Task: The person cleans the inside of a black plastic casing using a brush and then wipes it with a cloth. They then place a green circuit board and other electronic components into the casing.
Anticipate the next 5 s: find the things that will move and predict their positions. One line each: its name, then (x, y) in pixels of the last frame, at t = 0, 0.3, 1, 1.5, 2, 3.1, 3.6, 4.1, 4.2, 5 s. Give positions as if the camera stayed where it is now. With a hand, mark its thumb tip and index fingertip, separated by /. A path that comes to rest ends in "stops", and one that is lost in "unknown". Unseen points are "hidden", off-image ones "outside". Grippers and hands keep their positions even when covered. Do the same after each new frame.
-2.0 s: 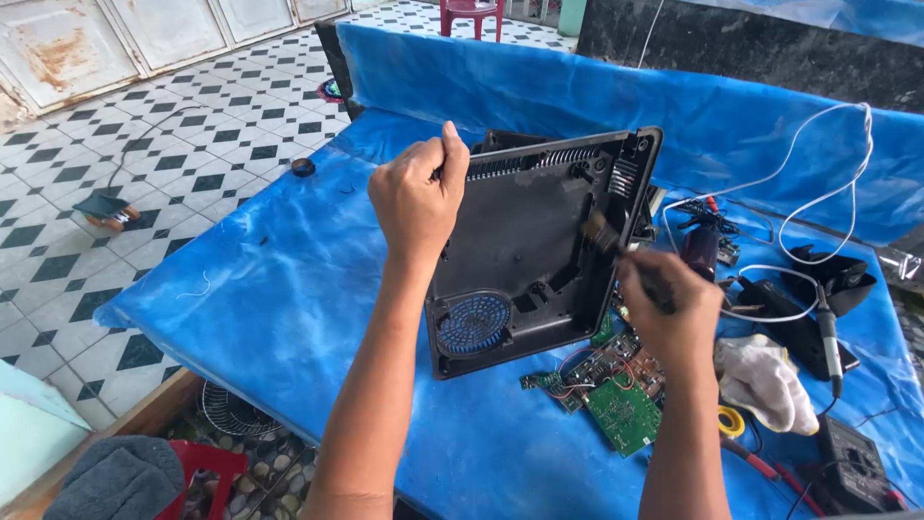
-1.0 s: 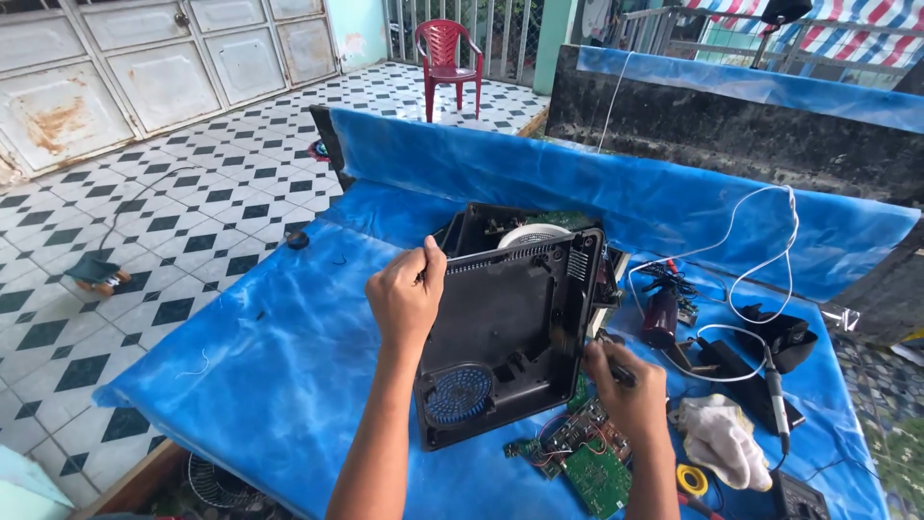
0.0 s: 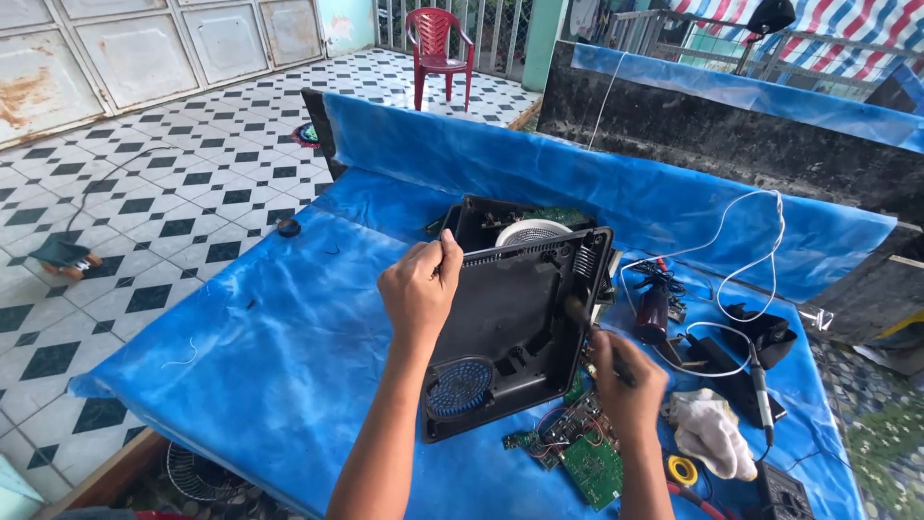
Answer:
black-handled paintbrush: (601, 341) (607, 343) (587, 366) (594, 346) (606, 349) (591, 369) (582, 370) (587, 371) (603, 352) (606, 338)
right hand: (597, 340)/(595, 334) (607, 346)/(604, 339) (581, 367)/(580, 373) (593, 346)/(588, 356) (606, 351)/(602, 348) (580, 368)/(579, 370) (572, 375)/(570, 371) (583, 375)/(579, 369) (602, 356)/(603, 347) (605, 338)/(602, 334)

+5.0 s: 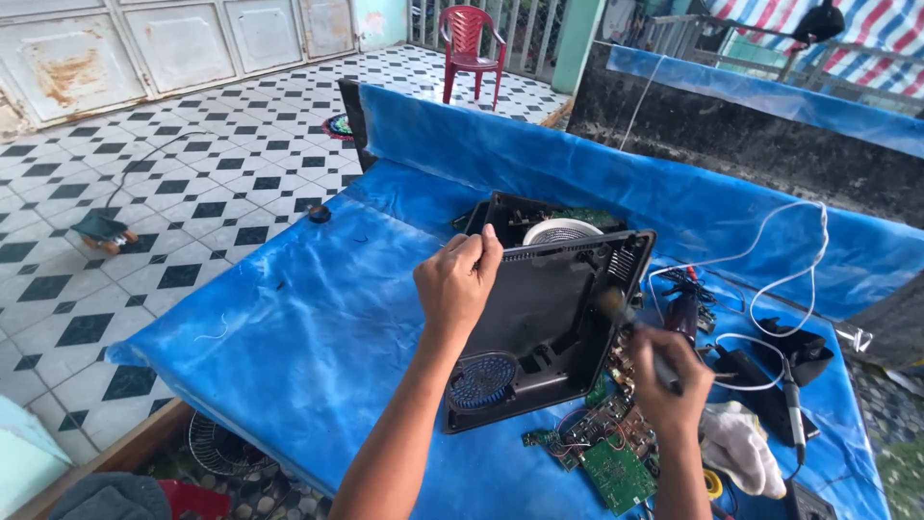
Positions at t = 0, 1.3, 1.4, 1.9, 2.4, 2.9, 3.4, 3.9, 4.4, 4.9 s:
black-handled paintbrush: (641, 339) (648, 325) (663, 318) (655, 314) (652, 325) (655, 314) (656, 304) (641, 311) (655, 304) (627, 305)
right hand: (640, 340)/(637, 335) (626, 311)/(631, 308) (658, 300)/(655, 295) (648, 306)/(646, 309) (639, 316)/(637, 314) (639, 313)/(639, 304) (649, 291)/(644, 287) (642, 295)/(630, 306) (657, 288)/(640, 290) (626, 295)/(618, 302)

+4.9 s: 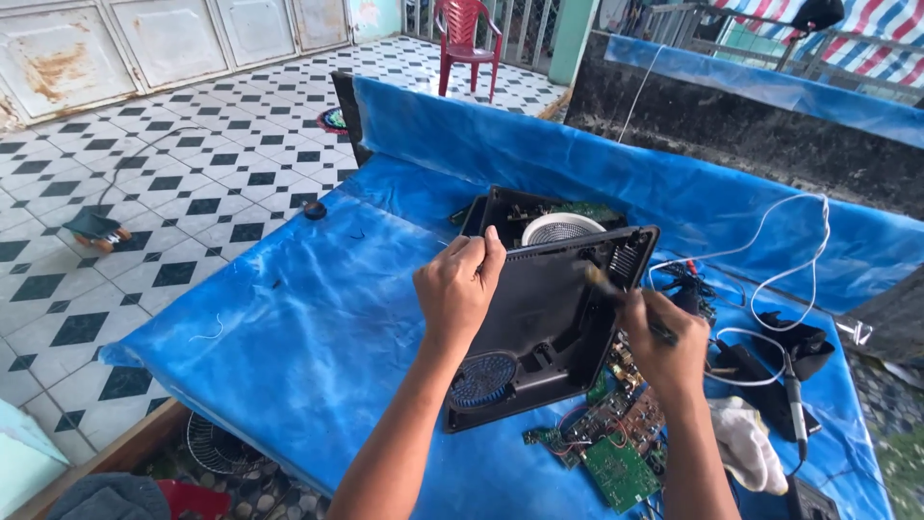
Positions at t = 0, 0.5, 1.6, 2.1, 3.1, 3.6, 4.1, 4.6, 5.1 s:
black-handled paintbrush: (630, 303) (656, 304) (658, 301) (601, 308) (588, 318) (555, 309) (554, 321) (540, 321) (533, 328)
right hand: (629, 293)/(619, 300) (661, 290)/(640, 293) (671, 291)/(645, 291) (600, 297)/(583, 301) (604, 310)/(574, 311) (568, 299)/(542, 304) (564, 306)/(533, 308) (549, 307)/(520, 312) (539, 312)/(509, 313)

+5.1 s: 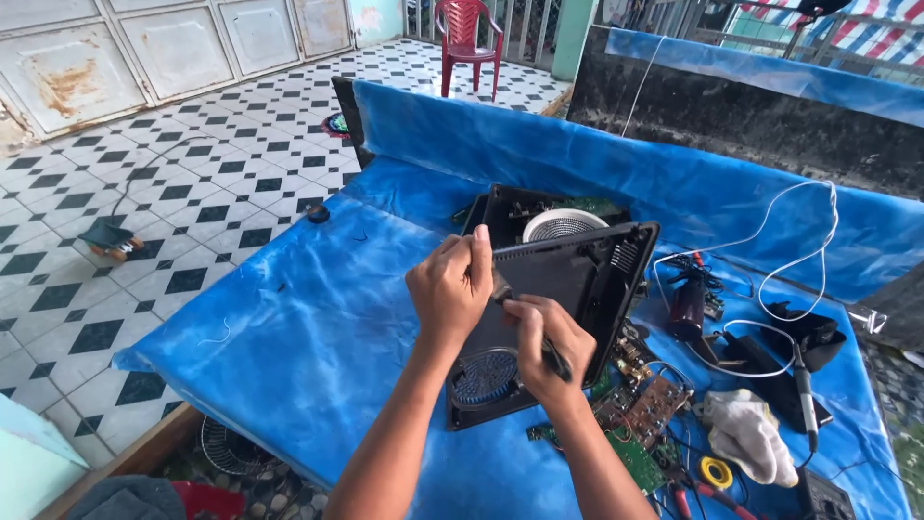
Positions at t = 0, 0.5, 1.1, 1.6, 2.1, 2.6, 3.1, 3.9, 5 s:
black-handled paintbrush: (527, 322) (526, 336) (526, 338) (521, 350) (517, 363) (503, 389) (527, 368) (557, 352) (580, 345)
left hand: (481, 227)/(480, 272) (470, 245)/(492, 257) (465, 259)/(491, 254) (471, 255)/(487, 249) (474, 253)/(488, 253) (474, 254)/(489, 254) (472, 260)/(488, 263) (469, 257)/(490, 271) (467, 251)/(487, 265)
right hand: (533, 306)/(503, 308) (527, 317)/(497, 320) (516, 316)/(491, 323) (522, 331)/(497, 336) (525, 350)/(502, 353) (506, 379)/(491, 382) (529, 361)/(516, 355) (558, 347)/(548, 357) (576, 343)/(564, 350)

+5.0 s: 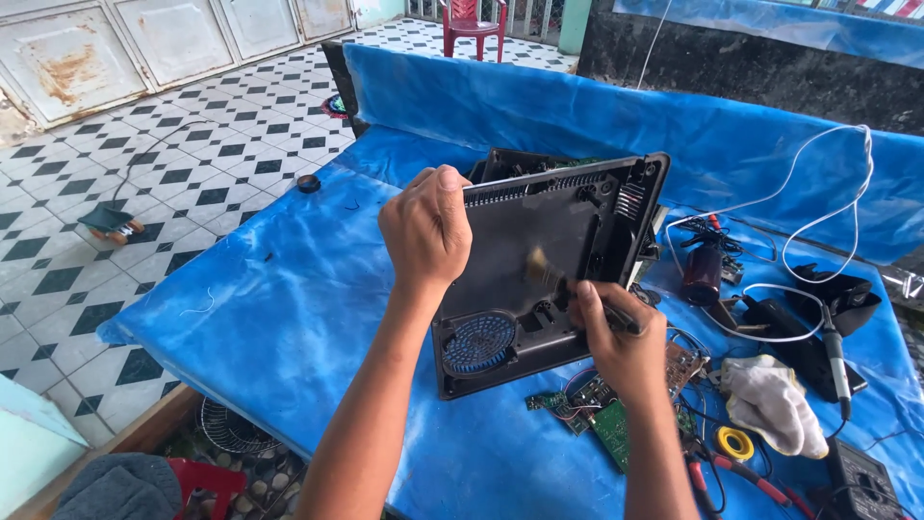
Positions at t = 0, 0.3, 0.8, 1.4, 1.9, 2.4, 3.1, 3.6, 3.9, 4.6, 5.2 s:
black plastic casing: (537, 273) (540, 271) (541, 270) (541, 271) (542, 271) (543, 271) (540, 272) (535, 270) (539, 272) (530, 267) (520, 258)
black-handled paintbrush: (583, 292) (593, 290) (596, 295) (628, 277) (642, 272) (645, 281) (649, 281) (632, 287) (632, 294) (622, 313) (622, 323)
left hand: (444, 170)/(472, 196) (448, 171)/(475, 195) (448, 171)/(473, 195) (441, 173)/(474, 198) (445, 174)/(473, 199) (444, 174)/(474, 203) (442, 174)/(471, 202) (440, 172)/(471, 200) (441, 172)/(471, 199) (455, 138)/(450, 194) (447, 129)/(441, 176)
right hand: (578, 289)/(565, 298) (576, 296)/(571, 293) (589, 283)/(585, 302) (639, 272)/(614, 272) (651, 274)/(634, 266) (645, 276)/(632, 289) (654, 280)/(645, 280) (627, 290)/(628, 287) (629, 291)/(626, 288) (618, 318)/(613, 311) (606, 318)/(600, 323)

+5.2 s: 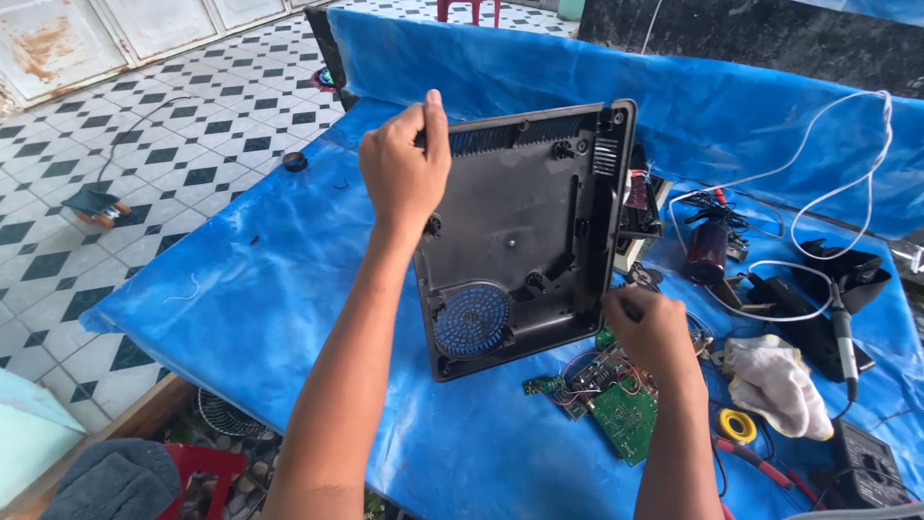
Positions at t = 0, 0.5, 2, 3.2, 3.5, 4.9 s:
black-handled paintbrush: (624, 306) (616, 319) (606, 310) (587, 307) (577, 322) (501, 345)
right hand: (608, 301)/(601, 306) (601, 314)/(594, 323) (587, 301)/(581, 318) (568, 310)/(561, 323) (558, 318)/(556, 338) (478, 341)/(491, 362)

